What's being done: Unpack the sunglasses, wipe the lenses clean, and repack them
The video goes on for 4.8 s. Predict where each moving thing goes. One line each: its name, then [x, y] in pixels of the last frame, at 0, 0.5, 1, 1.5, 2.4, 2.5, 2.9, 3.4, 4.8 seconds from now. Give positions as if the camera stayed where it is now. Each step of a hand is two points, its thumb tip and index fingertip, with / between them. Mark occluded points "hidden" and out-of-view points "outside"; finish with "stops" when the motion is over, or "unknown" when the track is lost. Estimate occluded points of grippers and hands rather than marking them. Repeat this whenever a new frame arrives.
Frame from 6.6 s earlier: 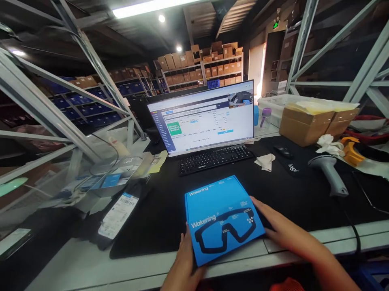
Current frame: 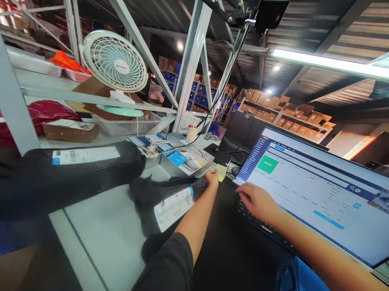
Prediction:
yellow label backing strip: hidden [222, 175] [220, 196] [219, 195] [220, 195] [220, 196] [222, 200] [216, 200] [234, 216]
right hand: [242, 194]/[235, 193] [229, 178]/[229, 175] [217, 196]/[218, 195] [222, 201]/[221, 197] [221, 200]/[223, 198] [221, 201]/[222, 200] [232, 208]/[225, 188] [239, 225]/[230, 185] [339, 288]/outside

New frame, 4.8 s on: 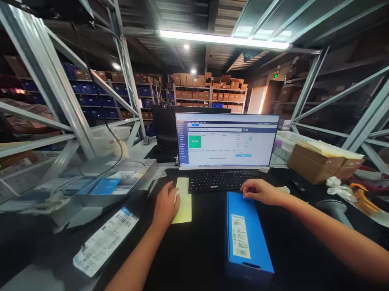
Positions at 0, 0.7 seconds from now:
right hand: [243, 196]/[244, 198] [254, 227]/[254, 232]

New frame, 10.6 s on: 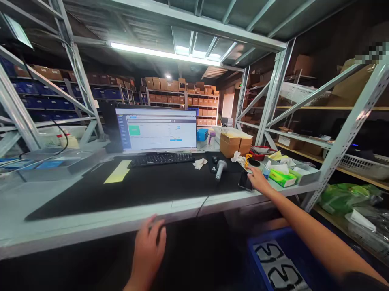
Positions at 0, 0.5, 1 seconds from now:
crumpled white tissue: [238, 158] [235, 154] [233, 152]
left hand: [163, 232]/[164, 223] [174, 185]/[168, 182] [174, 185]/[170, 186]

